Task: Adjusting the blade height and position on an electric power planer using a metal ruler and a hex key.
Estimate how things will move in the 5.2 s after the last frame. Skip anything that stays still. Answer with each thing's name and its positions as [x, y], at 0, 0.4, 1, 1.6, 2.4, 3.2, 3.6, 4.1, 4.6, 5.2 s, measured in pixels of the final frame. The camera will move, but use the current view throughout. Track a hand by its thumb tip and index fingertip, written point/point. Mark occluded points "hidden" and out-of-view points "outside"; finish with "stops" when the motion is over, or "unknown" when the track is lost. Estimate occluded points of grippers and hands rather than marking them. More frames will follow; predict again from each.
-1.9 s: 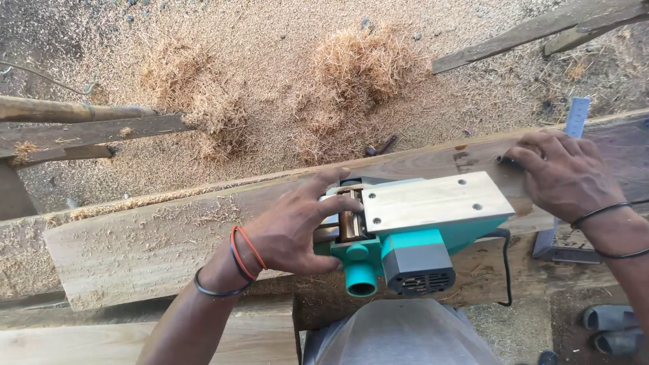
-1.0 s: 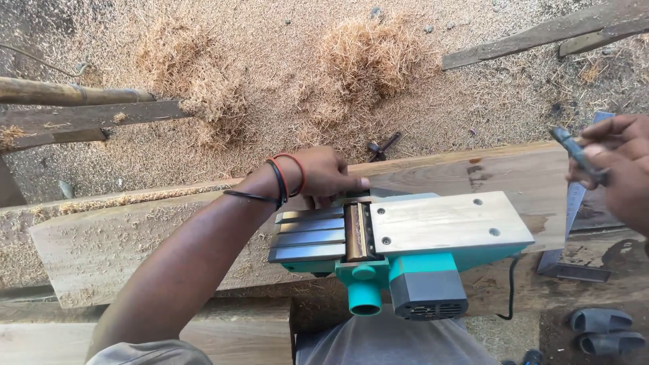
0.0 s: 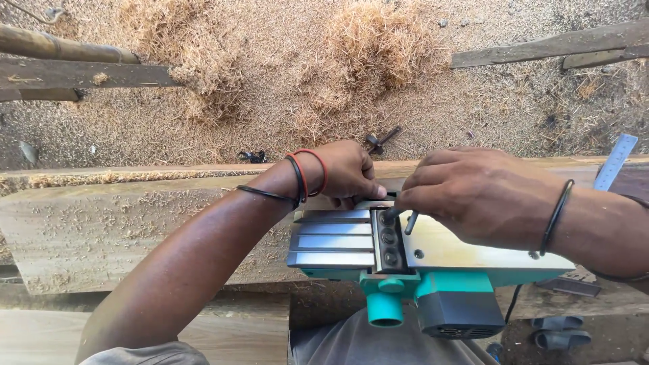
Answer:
T-handle hex wrench: [404, 213] [400, 212] [399, 212] [401, 203] [402, 197] [401, 198] [405, 222] [407, 244] [406, 243] [411, 238]
right hand: [423, 215]/[400, 206] [416, 216]/[398, 208] [415, 216]/[396, 207] [405, 215]/[402, 193] [399, 206]/[392, 181] [408, 203]/[406, 189] [434, 216]/[419, 210] [437, 251]/[423, 245] [439, 257]/[414, 250] [444, 255]/[418, 253]

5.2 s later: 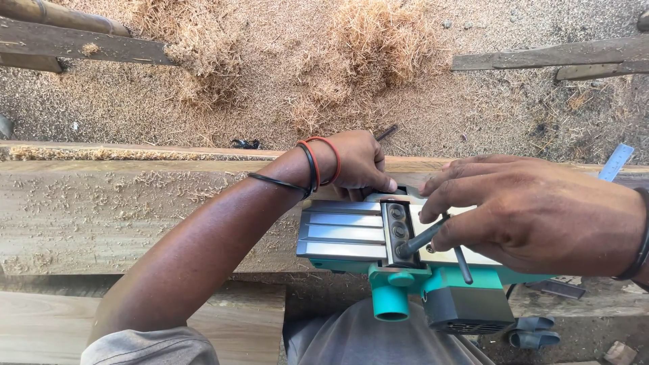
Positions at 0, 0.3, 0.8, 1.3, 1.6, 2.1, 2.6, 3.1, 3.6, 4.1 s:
T-handle hex wrench: [431, 233] [418, 243] [427, 232] [425, 230] [424, 229] [426, 227] [424, 230] [425, 226] [426, 225] [423, 193]
left hand: [396, 189]/[375, 189] [395, 187]/[375, 188] [396, 188]/[375, 187] [395, 186]/[375, 184] [396, 185]/[375, 185] [397, 183]/[374, 184] [346, 276]/[356, 208] [343, 270]/[339, 214] [342, 270]/[338, 214] [340, 271]/[343, 211]
right hand: [464, 251]/[437, 248] [454, 249]/[427, 243] [446, 243]/[428, 223] [430, 240]/[423, 209] [428, 237]/[422, 200] [436, 238]/[426, 219] [430, 236]/[435, 220] [428, 225]/[432, 213] [433, 228]/[429, 212] [441, 200]/[425, 184]

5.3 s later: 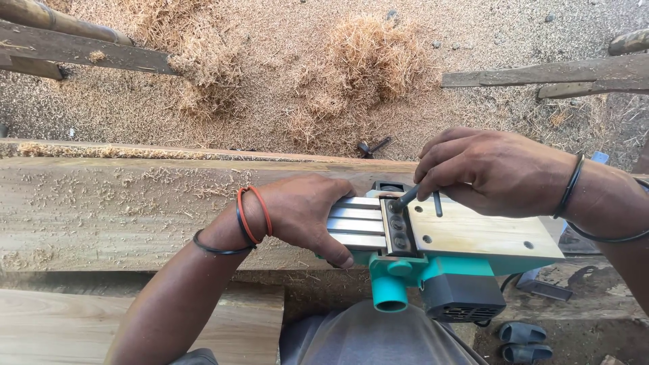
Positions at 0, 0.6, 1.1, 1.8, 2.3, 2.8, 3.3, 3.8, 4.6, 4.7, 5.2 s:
teal electric planer: [431, 252] [419, 234] [417, 224] [418, 225] [425, 221] [431, 224] [435, 223] [442, 225] stops
T-handle hex wrench: [417, 193] [567, 179] [545, 207] [545, 207] [545, 207] [545, 207] [545, 207] [545, 207] [545, 207] [545, 207] hidden
metal try square ruler: [599, 159] [599, 159] [599, 159] [632, 262] [632, 190] [631, 61] [608, 85] [532, 180] [499, 171] [488, 162] [490, 185]
left hand: [343, 266]/[345, 208] [373, 167]/[376, 165] [381, 169]/[389, 169] [391, 166]/[385, 166] [385, 166]/[391, 165] [379, 137]/[372, 151] [382, 271]/[414, 185] [325, 142]/[325, 144] [371, 140]/[373, 130] [367, 143]/[368, 131] [366, 141]/[374, 135]
right hand: [438, 194]/[421, 198] [579, 183]/[575, 174] [544, 239]/[557, 245] [521, 237]/[532, 237] unknown

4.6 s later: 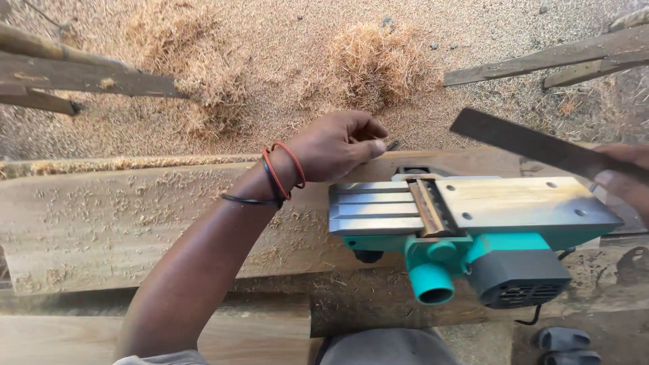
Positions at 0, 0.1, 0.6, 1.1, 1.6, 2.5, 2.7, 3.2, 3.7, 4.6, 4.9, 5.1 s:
teal electric planer: [472, 229] [472, 229] [472, 229] [460, 224] [460, 222] [466, 224] stops
metal try square ruler: [553, 150] [559, 141] [564, 144] [489, 173] [479, 164] [471, 162] stops
left hand: [385, 146]/[384, 137] [381, 149]/[380, 138] [379, 148]/[386, 141] [408, 160]/[416, 158] [412, 158]/[407, 159] [412, 154]/[405, 152] stops
right hand: [598, 180]/[589, 162] [602, 176]/[596, 162] [617, 172]/[610, 150] [547, 183]/[533, 156] [530, 172]/[523, 154] [533, 168]/[518, 152] stops

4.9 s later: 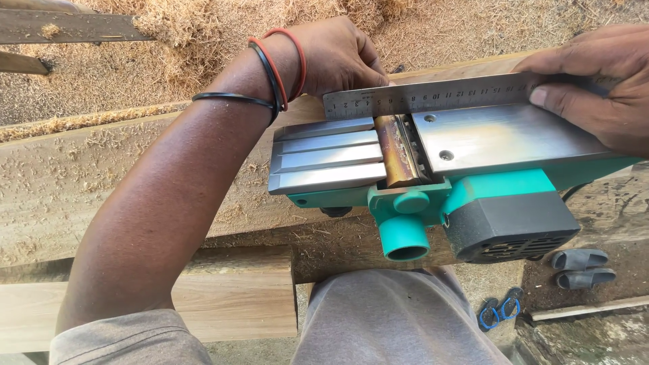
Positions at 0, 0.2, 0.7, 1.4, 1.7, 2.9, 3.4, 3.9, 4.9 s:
left hand: [388, 89]/[380, 85] [387, 88]/[381, 84] [386, 88]/[381, 85] [388, 87]/[379, 86] [395, 75]/[377, 81] [357, 209]/[363, 76] [357, 207]/[365, 75] [356, 207]/[367, 75] [348, 202]/[382, 87]

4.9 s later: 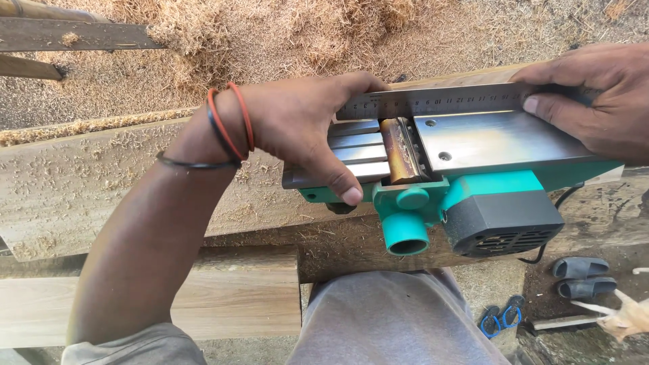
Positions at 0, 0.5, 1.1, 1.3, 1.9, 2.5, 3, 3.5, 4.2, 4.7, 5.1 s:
left hand: [349, 200]/[383, 96] [340, 109]/[384, 93] [379, 218]/[400, 184] [378, 215]/[399, 176] [365, 208]/[402, 178] [366, 207]/[404, 179] [364, 205]/[402, 179] [363, 207]/[404, 180] [363, 207]/[404, 180] [387, 226]/[404, 180] [397, 219]/[383, 101]

